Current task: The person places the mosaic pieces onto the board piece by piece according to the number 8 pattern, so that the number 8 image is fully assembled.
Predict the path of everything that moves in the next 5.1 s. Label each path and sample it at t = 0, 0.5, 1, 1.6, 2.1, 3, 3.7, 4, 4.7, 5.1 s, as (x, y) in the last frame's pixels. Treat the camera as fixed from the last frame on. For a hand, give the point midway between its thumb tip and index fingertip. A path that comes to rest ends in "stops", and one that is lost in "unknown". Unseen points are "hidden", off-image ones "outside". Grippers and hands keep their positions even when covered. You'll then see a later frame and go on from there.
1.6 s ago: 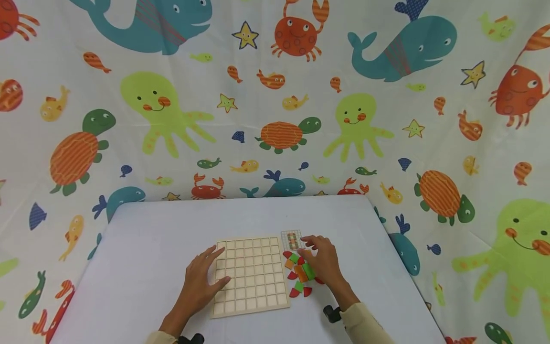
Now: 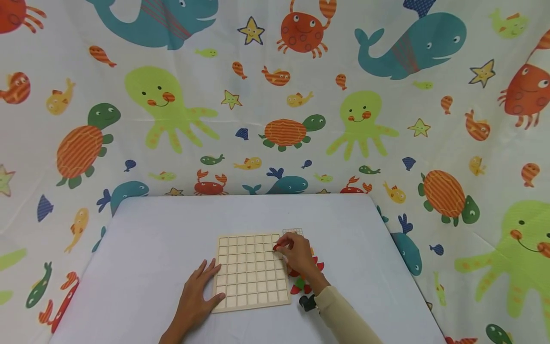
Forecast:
red quarter-circle tile: (277, 247) (248, 248) (242, 250) stops
orange square tile: (309, 251) (309, 251) (309, 251) (309, 251) (309, 251) (309, 251) (304, 249) (290, 245) (256, 246) (250, 247)
right hand: (272, 247) (244, 248) (237, 249) (237, 250) (251, 246) (305, 250) (302, 249) (287, 246) (253, 247) (247, 247)

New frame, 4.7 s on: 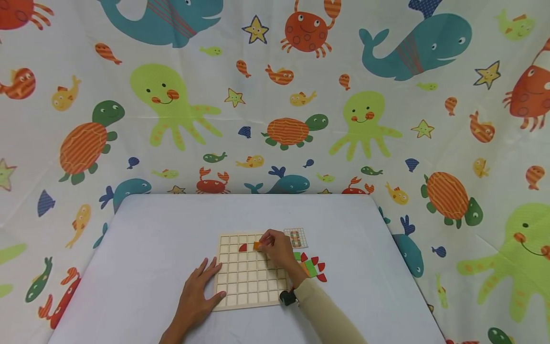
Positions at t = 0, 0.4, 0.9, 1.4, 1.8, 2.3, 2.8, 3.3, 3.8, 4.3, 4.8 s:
red quarter-circle tile: (304, 257) (304, 257) (304, 257) (305, 257) (305, 257) (305, 256) (305, 257) (291, 247) (267, 244) (261, 246) (260, 247)
right hand: (255, 246) (248, 246) (249, 249) (271, 249) (292, 252) (297, 257) (299, 258) (288, 250) (262, 246) (256, 247) (256, 247)

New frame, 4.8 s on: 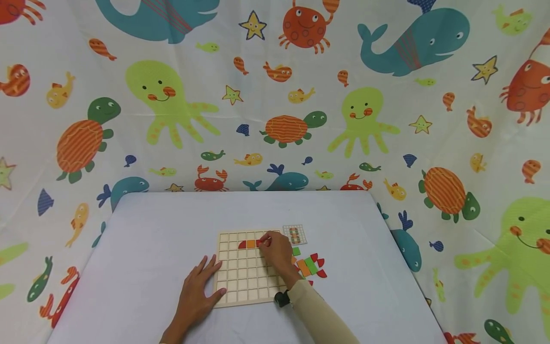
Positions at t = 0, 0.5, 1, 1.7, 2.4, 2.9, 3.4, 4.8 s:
green square tile: (295, 252) (295, 252) (295, 252) (294, 251) (263, 244) (244, 250) stops
right hand: (255, 244) (272, 244) (291, 249) (291, 250) (260, 246) (240, 250) (238, 251) (259, 254)

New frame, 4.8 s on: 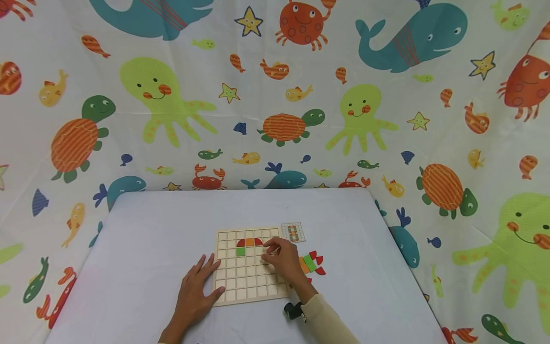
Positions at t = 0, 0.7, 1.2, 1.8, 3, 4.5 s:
green square tile: (308, 260) (307, 260) (308, 259) (296, 253) (258, 248) (259, 250)
right hand: (258, 253) (300, 260) (304, 261) (293, 254) (255, 248) (304, 250)

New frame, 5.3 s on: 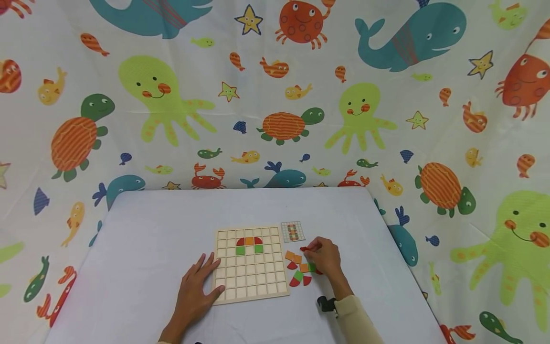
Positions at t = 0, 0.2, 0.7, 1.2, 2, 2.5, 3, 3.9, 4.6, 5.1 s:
red quarter-circle tile: (304, 248) (294, 244) (256, 250) (241, 257) stops
orange square tile: (290, 255) (290, 255) (290, 255) (290, 255) (290, 255) (290, 255) (290, 255) (261, 254) (250, 259) (251, 259)
right hand: (302, 251) (291, 247) (251, 252) (238, 257) (235, 262) (263, 259) (285, 258) (257, 255) (246, 258) (254, 258)

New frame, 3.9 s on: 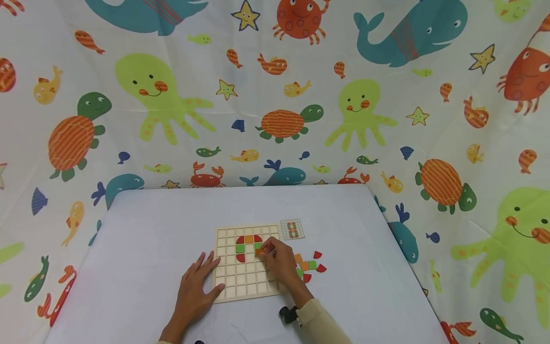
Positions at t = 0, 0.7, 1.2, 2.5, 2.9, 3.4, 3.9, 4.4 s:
orange square tile: (260, 252) (249, 257) stops
red quarter-circle tile: (291, 263) (291, 263) hidden (294, 259) (274, 250) (265, 248) (263, 251) (260, 254)
right hand: (256, 253) (246, 256) (254, 256) (285, 261) (268, 252) (255, 252) (255, 251) (253, 258)

